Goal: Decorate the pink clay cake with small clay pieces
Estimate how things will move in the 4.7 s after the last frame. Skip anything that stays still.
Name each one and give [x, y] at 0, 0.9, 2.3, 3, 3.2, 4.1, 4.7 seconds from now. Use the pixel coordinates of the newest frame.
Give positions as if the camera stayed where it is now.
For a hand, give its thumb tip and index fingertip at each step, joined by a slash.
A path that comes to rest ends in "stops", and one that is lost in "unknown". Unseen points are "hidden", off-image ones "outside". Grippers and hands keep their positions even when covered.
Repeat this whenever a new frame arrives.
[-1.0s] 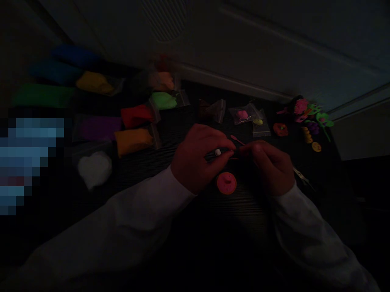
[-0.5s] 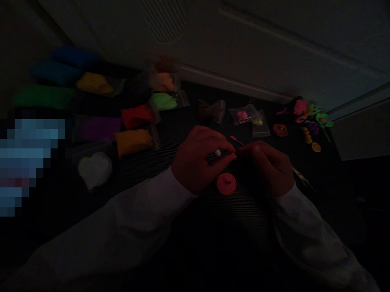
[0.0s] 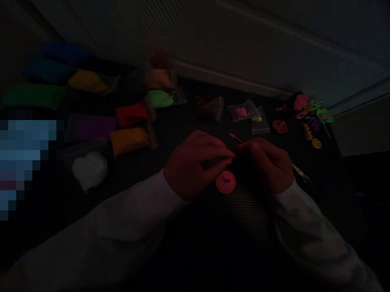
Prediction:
small dark red clay lump: [240, 149] [240, 150] [232, 159] [230, 162] [231, 163] [245, 156] [242, 152]
left hand: [229, 161]/[234, 157] [226, 156]/[228, 155] [228, 161]/[238, 161] [232, 162]/[230, 162] [232, 163]/[229, 161] [226, 157]/[224, 156] [230, 162]/[222, 159]
right hand: [250, 147]/[238, 149] [245, 156]/[238, 151] [237, 166]/[231, 159] [234, 168]/[229, 161] [235, 167]/[230, 162] [247, 162]/[246, 160] [247, 163]/[253, 161]

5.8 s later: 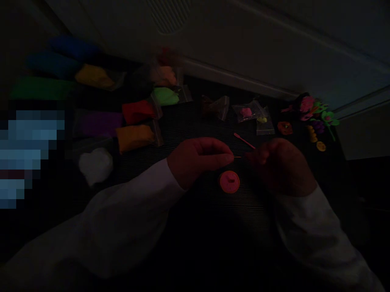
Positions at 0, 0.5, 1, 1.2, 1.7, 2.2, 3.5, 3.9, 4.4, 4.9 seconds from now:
left hand: [236, 159]/[232, 156] [235, 158]/[230, 155] [234, 159]/[225, 155] [236, 162]/[233, 145] [238, 156]/[234, 152] [238, 157]/[231, 153] [238, 161]/[236, 141] [240, 164]/[237, 127] [235, 156]/[240, 142] [230, 150]/[230, 145]
right hand: [276, 149]/[270, 149] [286, 145]/[274, 158] [290, 143]/[278, 151] [287, 145]/[279, 153] [289, 142]/[278, 150] [286, 144]/[277, 148] [292, 140]/[282, 147] [290, 138]/[280, 147] [277, 147]/[272, 144] [280, 155]/[276, 149]

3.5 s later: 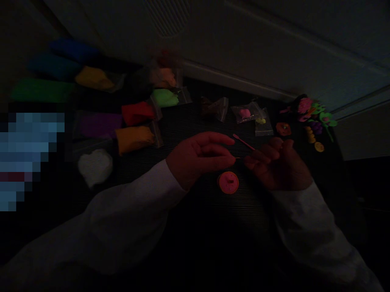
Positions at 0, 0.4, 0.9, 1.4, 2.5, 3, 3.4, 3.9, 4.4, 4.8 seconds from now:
tiny dark red clay bit: [233, 160] [234, 160] [233, 155] hidden hidden hidden hidden [237, 163] [230, 174] [231, 179]
left hand: [237, 162]/[234, 142] [239, 164]/[236, 128] [234, 157]/[238, 143] [229, 151]/[229, 146] [231, 154]/[229, 151] [233, 157]/[232, 156] [238, 164]/[239, 162] [238, 163]/[238, 165] [230, 178]/[232, 176] [230, 183]/[232, 180]
right hand: [290, 141]/[280, 148] [288, 139]/[278, 148] [275, 148]/[270, 145] [277, 156]/[274, 150] [291, 144]/[278, 151] [288, 144]/[276, 152] [285, 146]/[274, 152] [286, 143]/[274, 151] [280, 139]/[273, 148] [274, 132]/[275, 147]

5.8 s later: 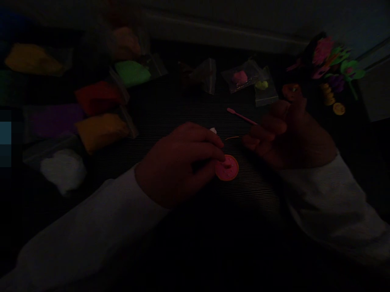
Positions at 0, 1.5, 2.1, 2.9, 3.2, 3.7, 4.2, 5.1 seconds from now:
small dark red clay lump: hidden hidden hidden [238, 161] [253, 133] [257, 125] [256, 129] [256, 128]
left hand: [220, 162]/[225, 160] [214, 151]/[222, 149] [220, 147]/[224, 142] [233, 158]/[247, 157] [225, 155]/[228, 156] [215, 173]/[219, 168] [214, 174]/[219, 170] [211, 174]/[216, 171]
right hand: [296, 99]/[271, 118] [301, 99]/[280, 125] [282, 119]/[272, 128] [238, 178]/[236, 155] [258, 155]/[255, 132] [270, 128]/[256, 120] [292, 114]/[260, 119] [275, 120]/[252, 119]

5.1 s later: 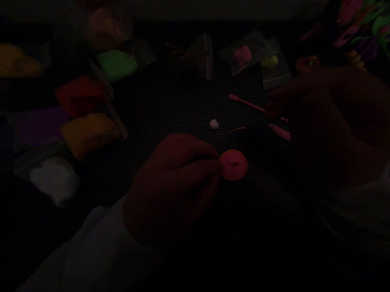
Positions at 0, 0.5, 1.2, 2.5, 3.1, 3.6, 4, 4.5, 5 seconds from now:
small dark red clay lump: [272, 112] [271, 109] [232, 110] [234, 105] [236, 106] [238, 106] [240, 98] [232, 100] [242, 97]
left hand: [216, 174]/[222, 170] [203, 155]/[209, 148] [230, 117]/[225, 113] [237, 111]/[230, 99] [238, 118]/[233, 108] [238, 115]/[238, 104] [235, 107]/[225, 96] [232, 105]/[223, 102] [232, 102]/[221, 100]
right hand: [301, 95]/[266, 100] [280, 108]/[266, 100] [235, 121]/[226, 114] [235, 112]/[237, 110] [241, 109]/[248, 107] [236, 111]/[243, 106] [249, 101]/[236, 94] [238, 112]/[229, 104] [246, 102]/[240, 99]

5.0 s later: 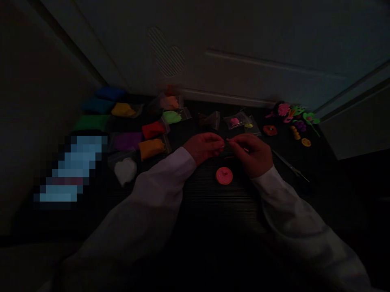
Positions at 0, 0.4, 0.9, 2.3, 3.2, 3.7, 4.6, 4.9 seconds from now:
right hand: [231, 145]/[228, 143] [227, 147]/[224, 146] [233, 142]/[232, 140] [231, 145]/[227, 142] [233, 143]/[231, 141] [231, 146]/[227, 141] [241, 139]/[239, 137] [241, 138]/[238, 134]

